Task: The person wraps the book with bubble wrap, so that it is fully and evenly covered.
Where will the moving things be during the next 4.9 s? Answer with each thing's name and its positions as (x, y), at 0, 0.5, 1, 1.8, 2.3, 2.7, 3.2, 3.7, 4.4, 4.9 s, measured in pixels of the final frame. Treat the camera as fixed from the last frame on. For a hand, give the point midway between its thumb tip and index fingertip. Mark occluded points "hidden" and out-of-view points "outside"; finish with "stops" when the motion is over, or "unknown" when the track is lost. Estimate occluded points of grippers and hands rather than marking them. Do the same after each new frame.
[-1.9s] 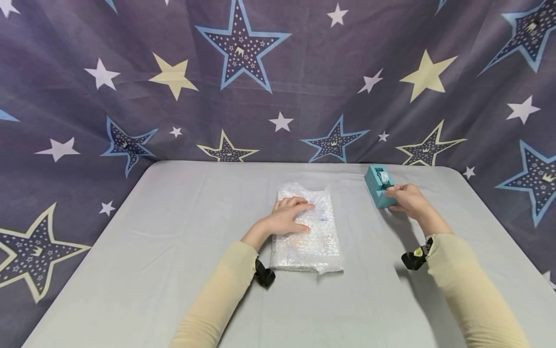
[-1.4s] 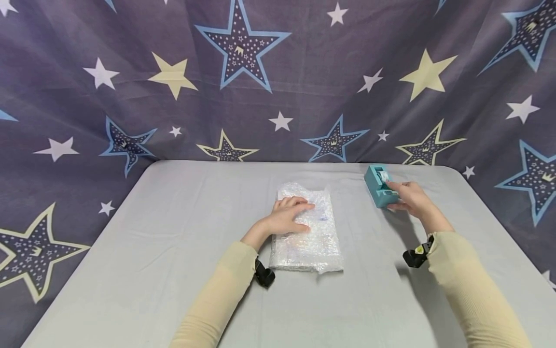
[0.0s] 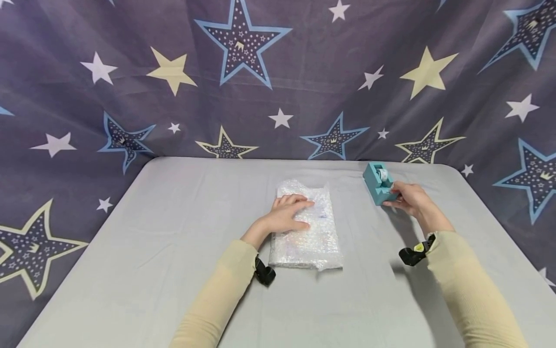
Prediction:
right hand: (385, 191) (381, 187) (382, 183) (386, 193) (382, 196) (381, 198) (382, 200) (382, 201) (383, 205) (381, 208)

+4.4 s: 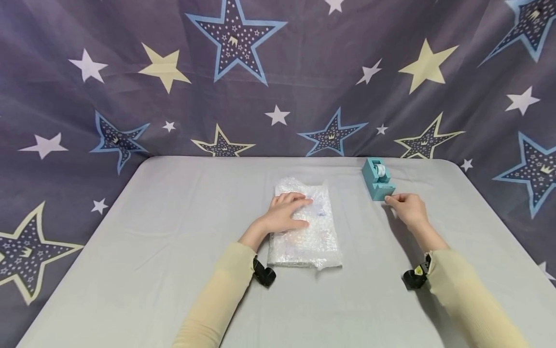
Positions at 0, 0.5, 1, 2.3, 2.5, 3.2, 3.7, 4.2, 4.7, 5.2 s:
piece of clear tape: (386, 198) (385, 203) (369, 207) (321, 212) (317, 213) stops
right hand: (382, 202) (380, 205) (364, 206) (317, 213) (313, 214) (309, 215) (311, 216) (313, 216) (315, 216) (321, 215)

